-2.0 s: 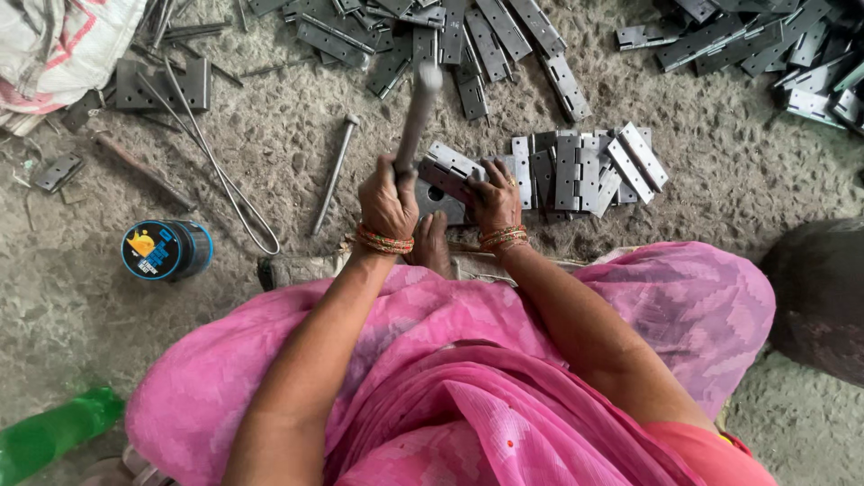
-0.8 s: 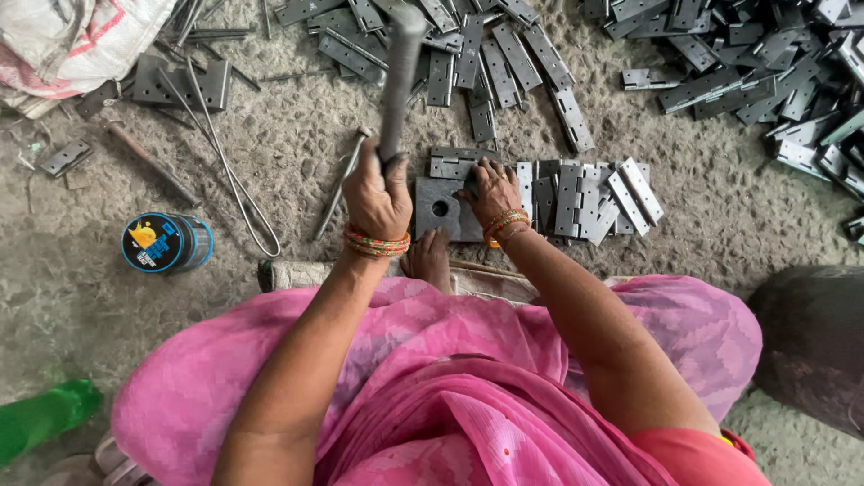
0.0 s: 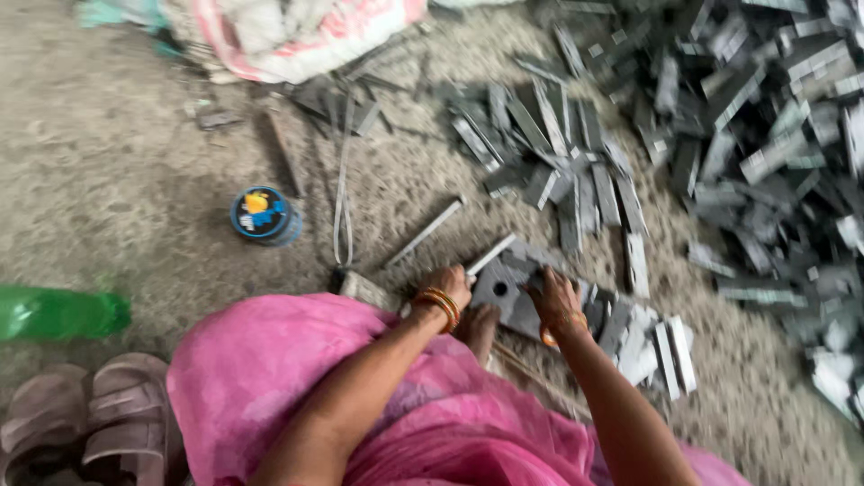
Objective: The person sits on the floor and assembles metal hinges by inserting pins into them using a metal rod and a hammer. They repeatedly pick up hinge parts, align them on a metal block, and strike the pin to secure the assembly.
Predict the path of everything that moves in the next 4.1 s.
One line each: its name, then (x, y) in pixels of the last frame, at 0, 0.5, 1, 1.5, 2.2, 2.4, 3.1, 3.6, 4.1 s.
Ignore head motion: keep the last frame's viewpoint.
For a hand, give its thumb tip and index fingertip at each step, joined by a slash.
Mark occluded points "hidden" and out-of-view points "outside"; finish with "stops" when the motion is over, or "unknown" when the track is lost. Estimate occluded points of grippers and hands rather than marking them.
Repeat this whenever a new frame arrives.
thick steel rod: (489, 257) (474, 233) (475, 230) (472, 230) (469, 241) (493, 219) (549, 276) (537, 272) (525, 268)
steel hinge: (537, 263) (533, 243) (550, 254) (571, 262) (543, 273) (539, 276) (535, 277) stops
left hand: (472, 273)/(460, 275) (468, 256)/(453, 260) (468, 257)/(455, 261) (466, 254)/(451, 253) (465, 259)/(450, 269) (482, 239)/(469, 249) (518, 297)/(502, 296) (506, 203)/(563, 157) (499, 305)/(488, 304)
right hand: (520, 285)/(543, 261) (527, 248)/(537, 221) (540, 250)/(541, 237) (558, 241)/(564, 232) (528, 267)/(544, 247) (525, 271)/(538, 258) (523, 276)/(527, 267) stops

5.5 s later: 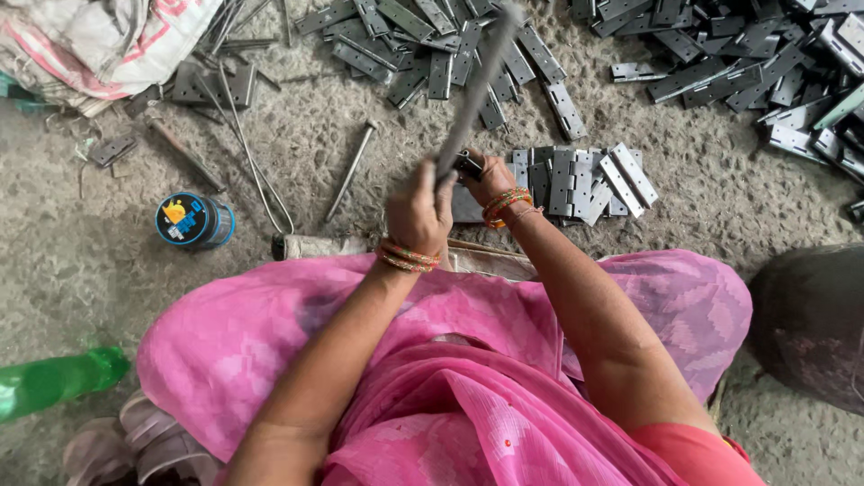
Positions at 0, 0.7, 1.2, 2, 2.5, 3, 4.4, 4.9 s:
thick steel rod: (477, 94) (216, 219) (447, 114) (435, 119) (455, 169) (374, 164) (372, 175) (372, 175)
steel hinge: (467, 165) (465, 172) (466, 174) (467, 173) (471, 176) (544, 162) (596, 174) (596, 174)
steel hinge: (440, 74) (440, 74) (440, 74) (440, 74) (440, 74) (440, 74) (437, 74) (424, 112)
left hand: (451, 162)/(441, 148) (409, 218)/(404, 196) (426, 198)/(425, 186) (422, 182)/(415, 168) (440, 205)/(430, 192) (375, 191)/(368, 195) (449, 74)/(416, 75) (434, 118)/(422, 121)
right hand: (455, 174)/(453, 155) (459, 175)/(461, 163) (460, 177)/(459, 165) (461, 175)/(464, 153) (456, 174)/(457, 148) (526, 160)/(528, 141) (532, 178)/(525, 169) (516, 187)/(508, 179)

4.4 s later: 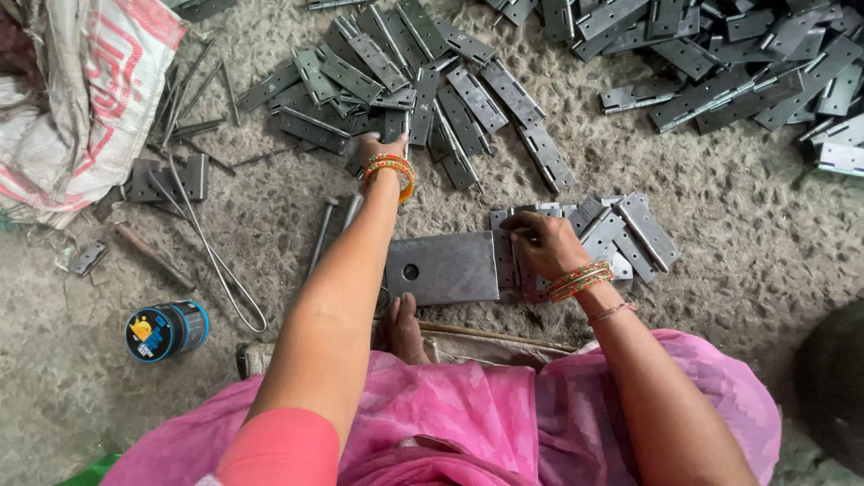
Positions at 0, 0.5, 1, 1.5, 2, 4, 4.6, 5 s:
steel hinge: (396, 130) (388, 178) (365, 151) (464, 258) (499, 233) hidden (466, 220) (466, 255)
left hand: (412, 124)/(377, 127) (401, 177)/(391, 177) (374, 175)/(361, 161) (461, 279)/(441, 263) (506, 240)/(495, 229) (522, 272)/(523, 257) (444, 217)/(429, 195) (452, 247)/(454, 227)
right hand: (515, 236)/(506, 225) (500, 244)/(491, 234) (487, 252)/(482, 243) (482, 255)/(492, 247) (514, 196)/(505, 205) (536, 163)/(540, 153) (524, 212)/(521, 204) (480, 252)/(473, 237)

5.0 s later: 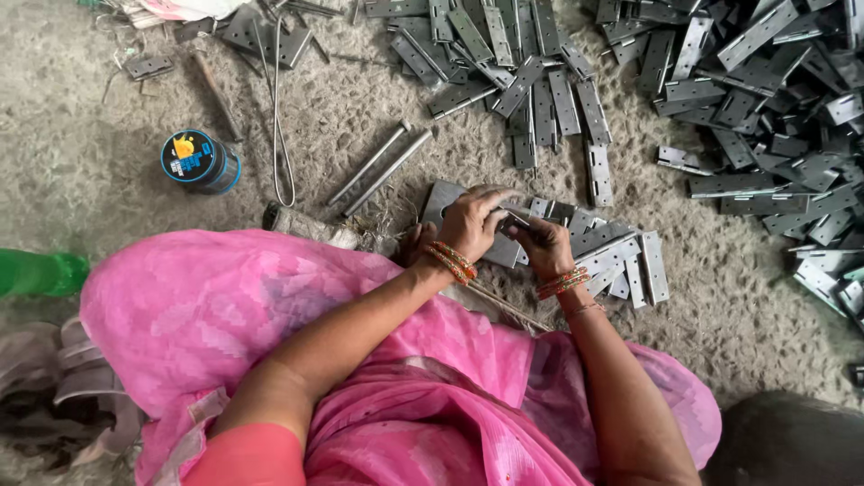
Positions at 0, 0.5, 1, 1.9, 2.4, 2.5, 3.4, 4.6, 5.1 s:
thick steel rod: (387, 171) (387, 171) (387, 171) (387, 171) (387, 171) (387, 171) (387, 171) (383, 150) (670, 400)
long steel bolt: (369, 163) (374, 158) (369, 156) (512, 208) (396, 137) (361, 134) (357, 144) stops
steel hinge: (512, 219) (512, 221) (513, 220) (518, 223) (526, 221) (549, 226) (607, 255) stops
left hand: (502, 207)/(515, 190) (357, 189)/(351, 173) (344, 182)/(332, 172) (459, 229)/(463, 206) (378, 157)/(374, 162) (349, 149)/(341, 151) (355, 178)/(359, 158) (382, 162)/(366, 152) (660, 404)/(676, 406)
right hand: (510, 232)/(509, 217) (510, 230)/(510, 216) (501, 228)/(500, 211) (501, 229)/(498, 212) (530, 215)/(533, 200) (553, 214)/(560, 200) (606, 239)/(606, 229) (585, 175)/(596, 159) (713, 207)/(731, 194)

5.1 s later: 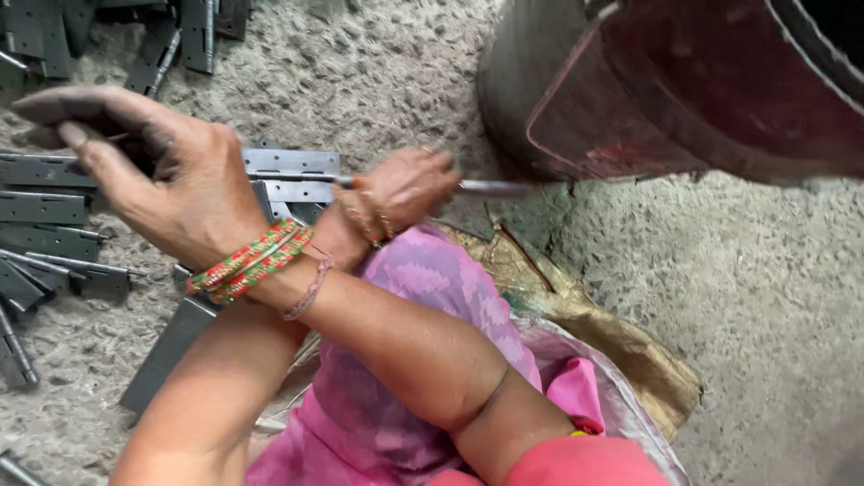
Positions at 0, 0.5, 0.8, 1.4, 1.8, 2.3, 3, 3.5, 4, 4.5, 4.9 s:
thick steel rod: (439, 185) (447, 210) stops
steel hinge: (11, 348) (11, 348) (11, 348) (11, 348) outside (44, 371) (166, 352) outside (153, 347) (124, 353) (68, 329)
left hand: (443, 194)/(450, 177) (371, 226)/(378, 205) (251, 327)/(250, 317) (73, 326)/(60, 333) (59, 302)/(13, 305) (95, 352)/(65, 349) (192, 333)/(180, 330) (54, 353)/(1, 370) (190, 332)/(168, 330) (168, 340)/(135, 350) (93, 348)/(80, 340)
right hand: (86, 156)/(57, 125) (117, 140)/(92, 123) (200, 146)/(185, 139) (250, 219)/(247, 205) (236, 233)/(232, 220) (228, 243)/(223, 227) (228, 263)/(221, 246) (228, 269)/(222, 251) (221, 300)/(209, 288) (230, 319)/(223, 310) (233, 301)/(225, 300)

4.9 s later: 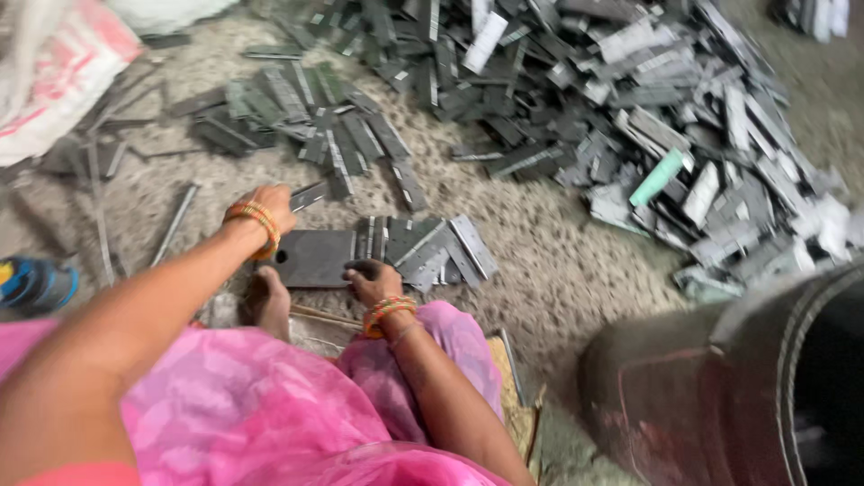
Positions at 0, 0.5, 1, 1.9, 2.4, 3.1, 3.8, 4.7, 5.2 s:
long steel bolt: (173, 225) (173, 225) (173, 225) (173, 225) (173, 225) (173, 225) (173, 225) (223, 237) (252, 244)
steel hinge: (308, 197) (263, 135) (390, 191) (299, 251) (309, 219) (326, 268) (360, 209) (318, 230) (321, 238)
left hand: (287, 210)/(286, 201) (243, 166)/(237, 158) (371, 216)/(364, 194) (278, 260)/(283, 236) (289, 248)/(282, 232) (312, 292)/(302, 275) (224, 265)/(217, 259) unknown
right hand: (348, 270)/(345, 264) (369, 256)/(355, 239) (368, 255)/(364, 247) (320, 257)/(301, 272) (311, 211)/(303, 226) (329, 273)/(333, 280) (358, 227)/(376, 208) (332, 234)/(329, 223) (336, 237)/(329, 229)

